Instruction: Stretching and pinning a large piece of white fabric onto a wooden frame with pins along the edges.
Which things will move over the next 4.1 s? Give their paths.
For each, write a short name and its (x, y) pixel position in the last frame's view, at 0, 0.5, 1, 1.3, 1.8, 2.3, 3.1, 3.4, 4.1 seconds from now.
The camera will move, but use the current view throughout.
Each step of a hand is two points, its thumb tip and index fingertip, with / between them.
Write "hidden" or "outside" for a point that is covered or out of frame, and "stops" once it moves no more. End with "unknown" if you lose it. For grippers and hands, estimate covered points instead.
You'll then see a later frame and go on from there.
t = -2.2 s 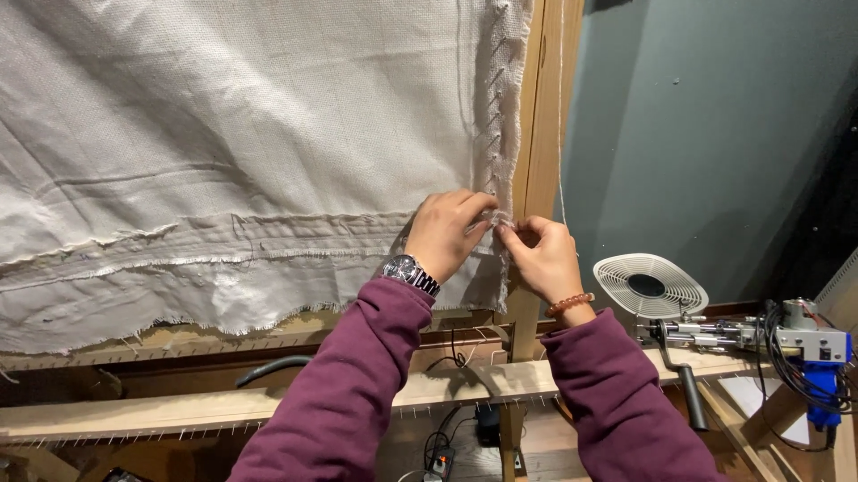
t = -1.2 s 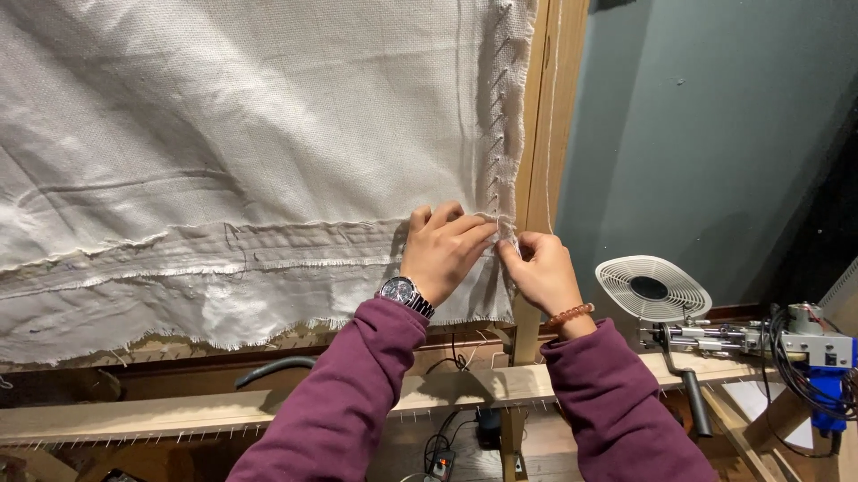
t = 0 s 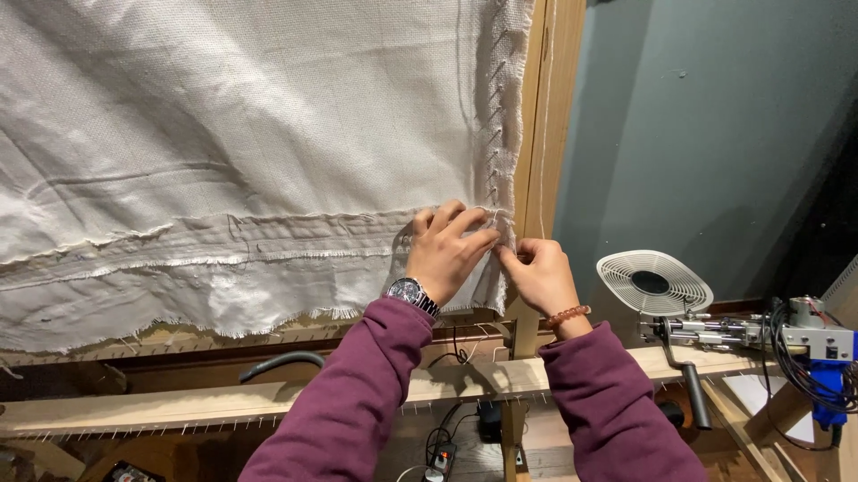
large white frayed fabric: (255, 147) (259, 147) (260, 152) (259, 153) (259, 157) (262, 166) (250, 167) (254, 162) (244, 143)
left hand: (490, 242)/(491, 236) (482, 247)/(484, 243) (484, 247)/(484, 245) (483, 250)/(483, 247) (476, 281)/(467, 281) (448, 290)/(437, 311) (451, 302)/(455, 325) (489, 299)/(487, 303) (506, 240)/(502, 226)
right hand: (502, 253)/(506, 268) (495, 261)/(501, 260) (497, 263)/(498, 265) (498, 262)/(504, 261) (491, 282)/(507, 282) (490, 289)/(494, 292) (491, 288)/(500, 301) (502, 267)/(514, 266) (519, 247)/(540, 239)

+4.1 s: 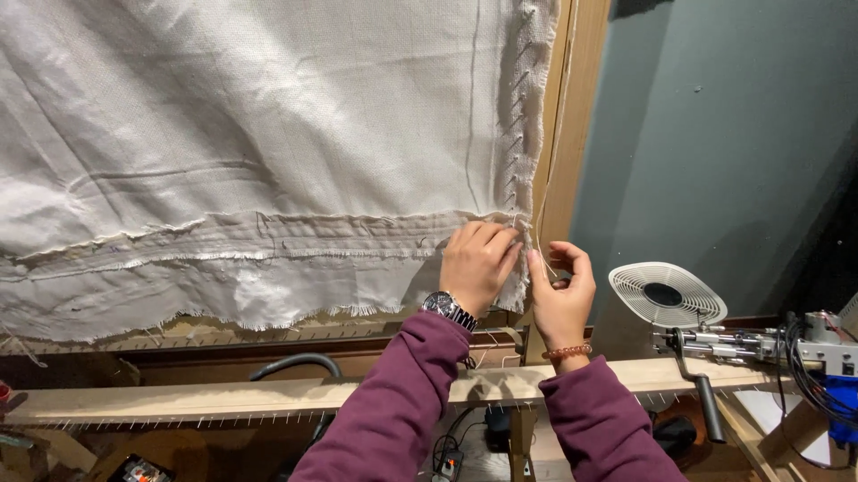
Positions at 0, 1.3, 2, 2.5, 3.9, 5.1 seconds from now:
large white frayed fabric: (268, 147) outside outside outside outside (236, 71)
left hand: (518, 245)/(514, 232) outside outside outside outside (337, 142)/(350, 104)
right hand: (531, 252)/(551, 245) outside outside outside (614, 27)/(600, 52) (578, 161)/(573, 174)

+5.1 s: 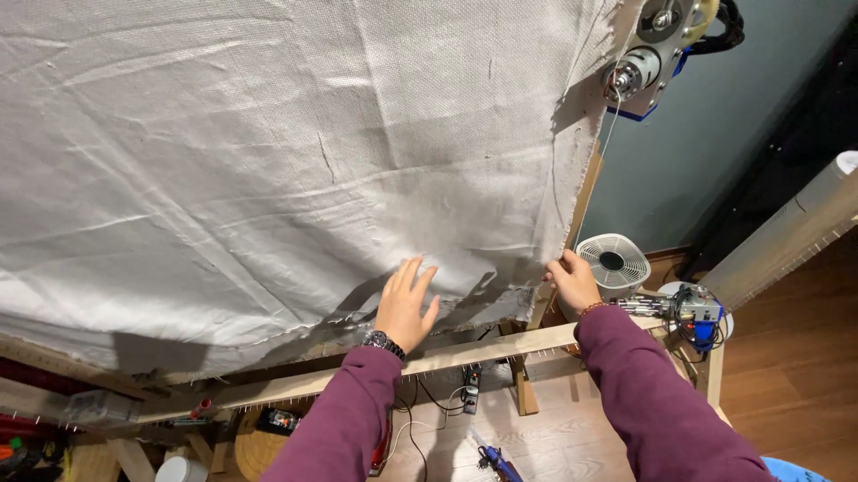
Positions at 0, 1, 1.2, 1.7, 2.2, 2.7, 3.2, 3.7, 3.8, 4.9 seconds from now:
large white frayed fabric: (288, 154) (359, 189) (366, 202) (366, 212) (352, 216) (341, 206) (340, 209) (341, 210) (342, 212) (335, 206)
left hand: (436, 296)/(435, 268) (515, 327)/(501, 328) (514, 320)/(504, 322) (500, 314)/(500, 324) (499, 324)/(494, 323) (496, 319)/(494, 321) (494, 319)/(491, 328) (495, 318)/(494, 327) (497, 320)/(495, 328) (498, 327)/(497, 331)
right hand: (547, 263)/(545, 263) (537, 308)/(533, 303) (539, 306)/(535, 303) (521, 312)/(522, 313) (519, 307)/(520, 309) (519, 305)/(521, 308) (507, 311)/(512, 313) (510, 312)/(513, 315) stops

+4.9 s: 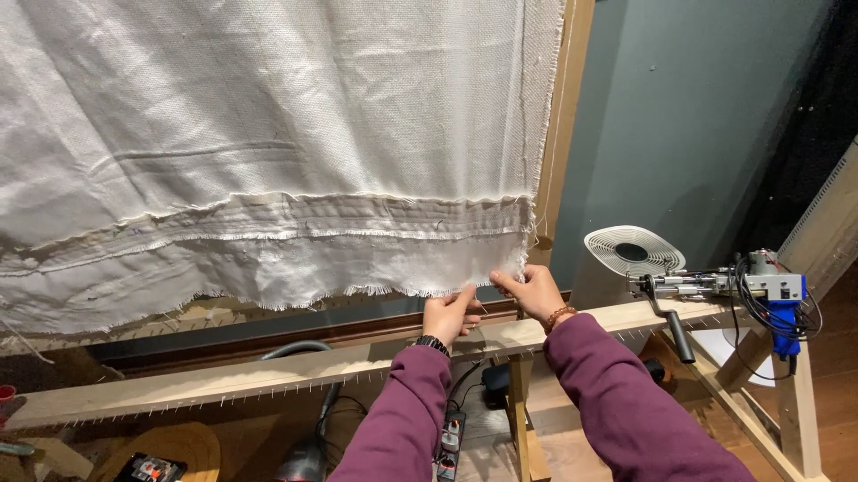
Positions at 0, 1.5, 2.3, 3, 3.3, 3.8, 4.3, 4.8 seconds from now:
left hand: (476, 289)/(476, 301) (354, 253)/(361, 266) outside unknown
right hand: (491, 277)/(499, 286) (387, 274)/(385, 294) outside unknown

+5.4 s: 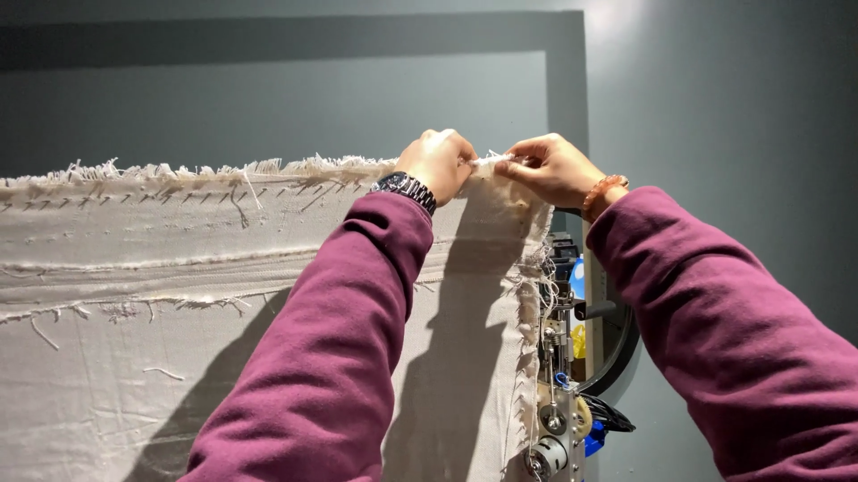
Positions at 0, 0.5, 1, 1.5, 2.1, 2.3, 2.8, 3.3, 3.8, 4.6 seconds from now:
large white frayed fabric: (235, 335) (241, 331) (259, 332) (272, 345) (283, 371) (278, 374) (259, 393) (248, 381) (259, 359) (209, 339)
left hand: (468, 165)/(472, 170) (472, 171)/(475, 167) (481, 178)/(477, 169) (487, 177)/(481, 172) (487, 184)/(482, 165) (491, 184)/(479, 170) (500, 216)/(487, 169) unknown
right hand: (497, 167)/(495, 168) (526, 192)/(520, 195) (510, 189)/(525, 194) (525, 310)/(535, 307) (528, 348)/(541, 355) (536, 395)/(535, 406) (536, 404)/(540, 409) (543, 414)/(548, 425) (528, 205)/(549, 165) (512, 169)/(506, 165)

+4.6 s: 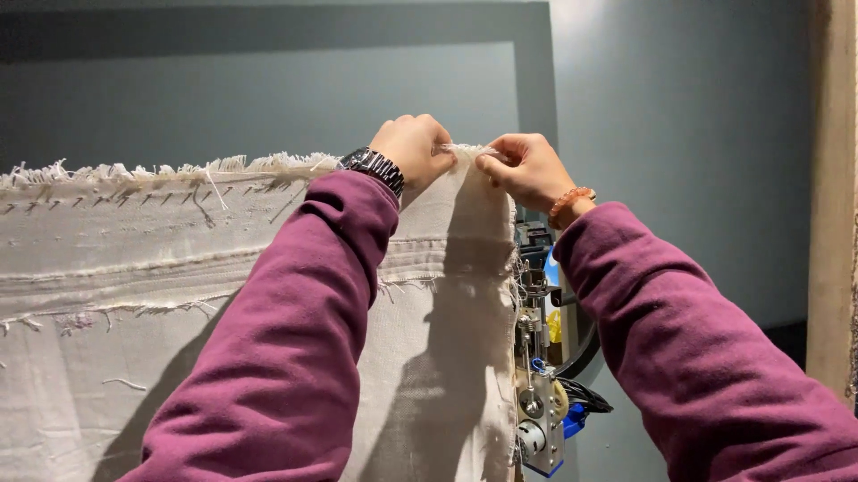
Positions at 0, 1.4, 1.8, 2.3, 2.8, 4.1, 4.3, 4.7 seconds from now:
large white frayed fabric: (188, 335) (208, 329) (209, 327) (212, 330) (217, 326) (230, 336) (229, 338) (240, 334)
left hand: (448, 156)/(446, 159) (444, 160)/(444, 166) (445, 163)/(444, 164) (441, 167)/(446, 159) (443, 171)/(453, 154) (466, 182)/(458, 180) (473, 193)/(461, 179) (483, 206)/(476, 194)
right hand: (482, 161)/(477, 157) (472, 164)/(473, 166) (466, 162)/(468, 163) (470, 166)/(481, 172) (487, 188)/(490, 181) (505, 198)/(505, 194) (501, 202)/(515, 210) (483, 227)/(493, 229)

